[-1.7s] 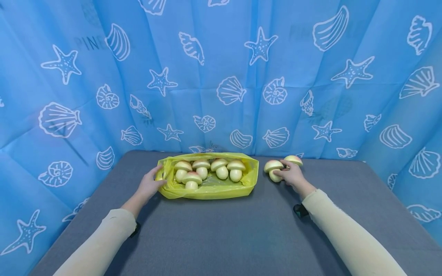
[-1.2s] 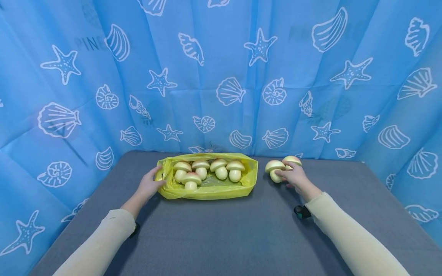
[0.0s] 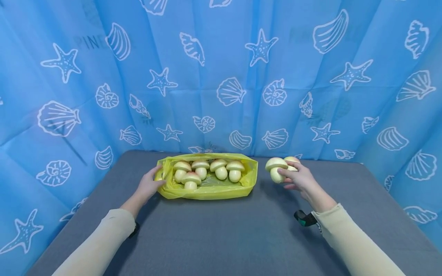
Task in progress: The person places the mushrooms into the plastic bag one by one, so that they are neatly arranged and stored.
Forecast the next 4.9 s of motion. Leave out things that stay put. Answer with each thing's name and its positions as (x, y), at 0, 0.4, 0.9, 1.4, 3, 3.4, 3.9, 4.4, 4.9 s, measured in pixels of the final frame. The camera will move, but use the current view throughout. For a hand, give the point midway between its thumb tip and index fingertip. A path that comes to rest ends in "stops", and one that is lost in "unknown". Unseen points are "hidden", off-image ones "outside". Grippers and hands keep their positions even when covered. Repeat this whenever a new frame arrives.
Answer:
pale toy mushroom: (276, 169) (272, 168) (262, 167) (250, 166) (212, 174) (211, 180) stops
right hand: (287, 165) (283, 165) (272, 164) (260, 163) (220, 171) (220, 178) (220, 181) (228, 178) (240, 169)

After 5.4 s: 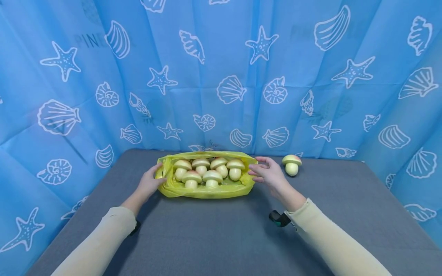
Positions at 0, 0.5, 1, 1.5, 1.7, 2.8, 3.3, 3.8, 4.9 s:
right hand: (258, 162) (277, 161) (297, 156) (304, 156) (303, 158) (300, 159) (299, 159) (298, 160) (302, 165)

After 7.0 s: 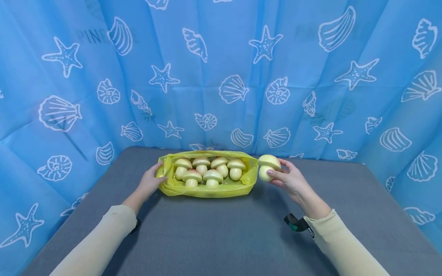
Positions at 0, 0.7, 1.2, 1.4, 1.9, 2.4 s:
pale toy mushroom: (269, 167) (246, 167) (235, 171) (233, 174) (231, 181) (229, 182)
right hand: (276, 165) (253, 164) (241, 169) (240, 172) (238, 178) (243, 175)

